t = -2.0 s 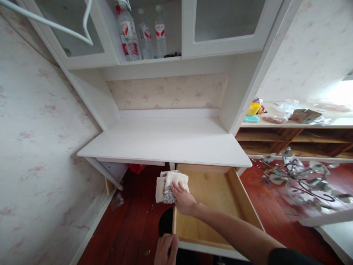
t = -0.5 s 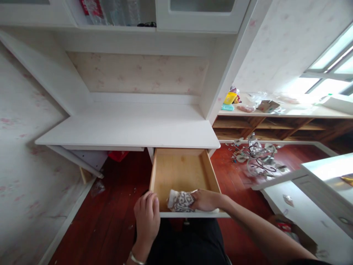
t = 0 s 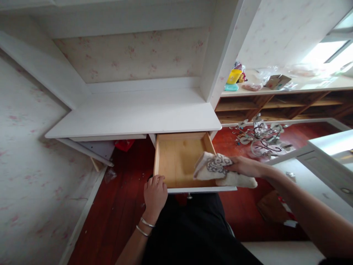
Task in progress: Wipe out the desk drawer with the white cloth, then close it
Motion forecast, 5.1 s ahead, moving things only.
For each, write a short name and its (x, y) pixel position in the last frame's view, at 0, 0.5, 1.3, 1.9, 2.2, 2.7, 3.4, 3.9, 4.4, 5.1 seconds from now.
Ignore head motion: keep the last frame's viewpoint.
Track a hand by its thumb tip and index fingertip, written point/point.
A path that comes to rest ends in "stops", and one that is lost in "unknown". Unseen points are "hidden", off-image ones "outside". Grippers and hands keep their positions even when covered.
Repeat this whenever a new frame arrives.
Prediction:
white cloth with grey pattern: (220, 169) (217, 170) (204, 140) (214, 174) (177, 178) (149, 167) (150, 156) (141, 167) (176, 179) (191, 159)
wooden desk drawer with white front: (183, 163) (183, 163) (187, 165) (183, 163) (185, 162) (188, 163) (188, 166) (188, 163) (187, 158) (185, 147)
left hand: (163, 183)/(165, 178) (163, 183)/(166, 180) (161, 182)/(165, 179) (152, 184)/(155, 183) (148, 190)/(149, 189) (150, 194)/(150, 189) (152, 196)/(149, 189) (151, 194)/(150, 189) (152, 184)/(152, 181) (155, 152)/(150, 142)
right hand: (226, 167)/(226, 170) (227, 183)/(212, 172) (208, 146)/(203, 142) (225, 179)/(217, 172) (185, 181)/(183, 177) (157, 173)/(155, 168) (157, 160)/(150, 157) (150, 173)/(137, 165) (188, 189)/(176, 182) unknown

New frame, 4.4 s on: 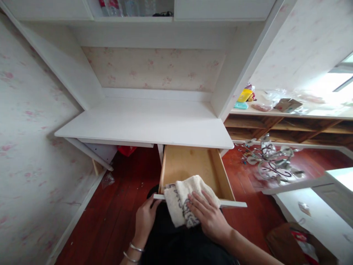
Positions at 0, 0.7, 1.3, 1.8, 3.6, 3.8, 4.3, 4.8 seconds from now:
white cloth with grey pattern: (186, 200) (202, 178) (211, 166) (201, 157) (208, 155) (208, 151) (167, 150) (194, 157)
wooden desk drawer with white front: (194, 174) (194, 161) (188, 149) stops
left hand: (158, 201)/(158, 197) (163, 164)/(160, 154) (167, 144)/(170, 136) (159, 133)/(156, 129) stops

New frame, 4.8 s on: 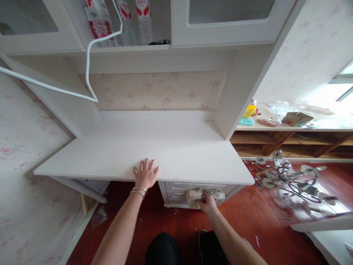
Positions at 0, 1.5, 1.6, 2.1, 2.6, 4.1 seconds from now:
white cloth with grey pattern: (204, 197) (219, 194) (224, 194) (173, 192) (187, 197) (174, 154)
right hand: (201, 188)/(200, 185) (216, 191)/(217, 186) (221, 191)/(223, 185) (177, 188)/(176, 185) (187, 193)/(188, 190) (188, 191)/(186, 189)

